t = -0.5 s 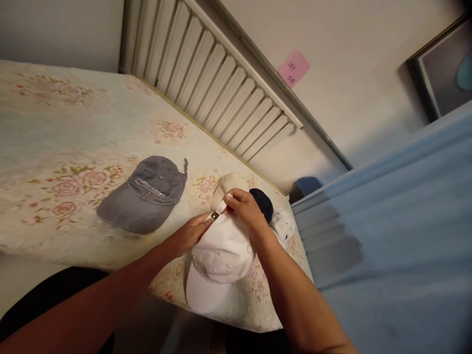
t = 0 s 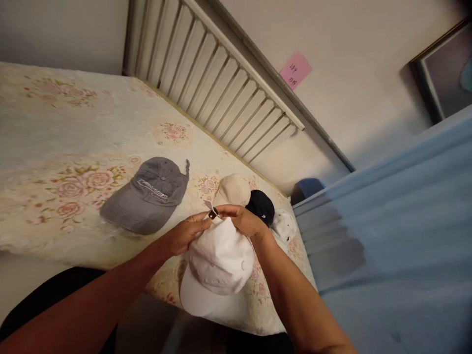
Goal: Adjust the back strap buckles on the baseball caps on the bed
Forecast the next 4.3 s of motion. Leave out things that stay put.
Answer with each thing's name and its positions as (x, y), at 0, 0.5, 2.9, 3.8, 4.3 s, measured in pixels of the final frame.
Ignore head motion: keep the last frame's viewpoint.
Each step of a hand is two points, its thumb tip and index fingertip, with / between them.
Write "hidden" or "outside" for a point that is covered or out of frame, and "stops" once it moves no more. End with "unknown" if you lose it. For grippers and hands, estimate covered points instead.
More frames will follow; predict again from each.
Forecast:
white CK baseball cap: (218, 264) (210, 265) (152, 187) stops
beige baseball cap: (233, 191) (233, 191) (233, 191) (228, 239) (228, 245)
left hand: (214, 223)/(221, 218) (211, 214)/(213, 212) (216, 238)/(214, 241) (204, 206)/(213, 202) (217, 216)/(222, 215)
right hand: (221, 222)/(214, 213) (238, 216)/(240, 219) (220, 214)/(221, 217) (237, 280)/(236, 274) (271, 246)/(274, 244)

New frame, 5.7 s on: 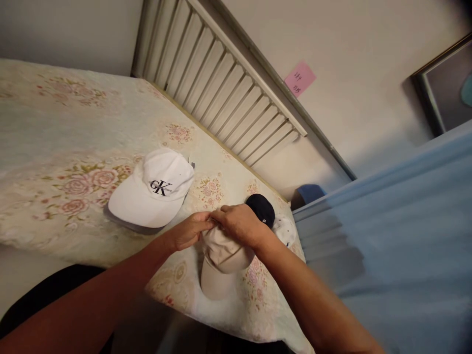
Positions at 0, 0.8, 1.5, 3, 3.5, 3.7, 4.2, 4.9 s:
beige baseball cap: (225, 255) (226, 258) (221, 258) (236, 223) (168, 161) (159, 180) stops
navy baseball cap: (261, 209) (261, 209) (261, 209) (261, 209) (261, 209) (261, 209) (262, 214) (246, 231)
left hand: (217, 224)/(223, 219) (219, 228)/(228, 225) (218, 226)/(223, 222) (203, 207)/(215, 212) (209, 222)/(208, 224) (212, 226)/(208, 227) (214, 227)/(212, 229) (212, 219)/(216, 227)
right hand: (221, 222)/(217, 220) (226, 212)/(227, 213) (226, 214)/(225, 217) (240, 257)/(241, 240) (173, 196)/(174, 177) (148, 223)/(150, 203) (263, 224)/(267, 217) (255, 235)/(252, 231)

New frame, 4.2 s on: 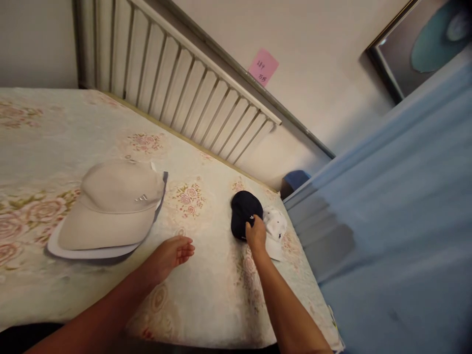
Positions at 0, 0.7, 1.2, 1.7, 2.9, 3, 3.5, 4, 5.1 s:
navy baseball cap: (246, 213) (228, 235) (187, 282) (172, 299) (182, 295) (183, 294) (186, 288) (190, 286) (209, 227)
left hand: (192, 239)/(191, 242) (188, 230)/(197, 238) (185, 227)/(191, 228) (190, 237)/(202, 233) (190, 251)/(202, 236) (189, 243)/(199, 235) (186, 234)/(191, 229) (181, 225)/(182, 225) (170, 222)/(180, 228)
right hand: (249, 222)/(253, 215) (242, 237)/(238, 232) (210, 311)/(200, 321) (219, 240)/(216, 234) (198, 230)/(192, 232) (203, 224)/(196, 223) (205, 229)/(204, 232) (229, 245)/(224, 255) (229, 263)/(230, 252)

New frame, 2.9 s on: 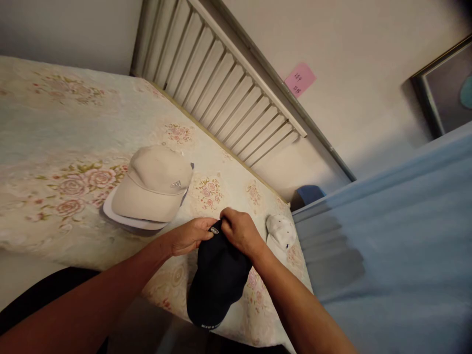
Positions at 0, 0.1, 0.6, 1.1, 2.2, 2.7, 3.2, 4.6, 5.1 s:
navy baseball cap: (220, 271) (219, 271) (217, 268) (213, 268) (237, 220) (160, 172) (156, 177) stops
off-white cap with small dark logo: (281, 235) (281, 235) (281, 235) (281, 235) (281, 235) (281, 235) (281, 235) (232, 253) (226, 258)
left hand: (218, 237)/(228, 227) (217, 230)/(225, 225) (215, 222)/(219, 219) (208, 213)/(208, 213) (197, 209)/(205, 215) unknown
right hand: (225, 221)/(219, 221) (230, 217)/(224, 214) (228, 222)/(227, 224) (245, 242)/(237, 249) (248, 257)/(249, 247) (177, 197)/(178, 198) (202, 233)/(197, 228) (243, 300)/(238, 291) unknown

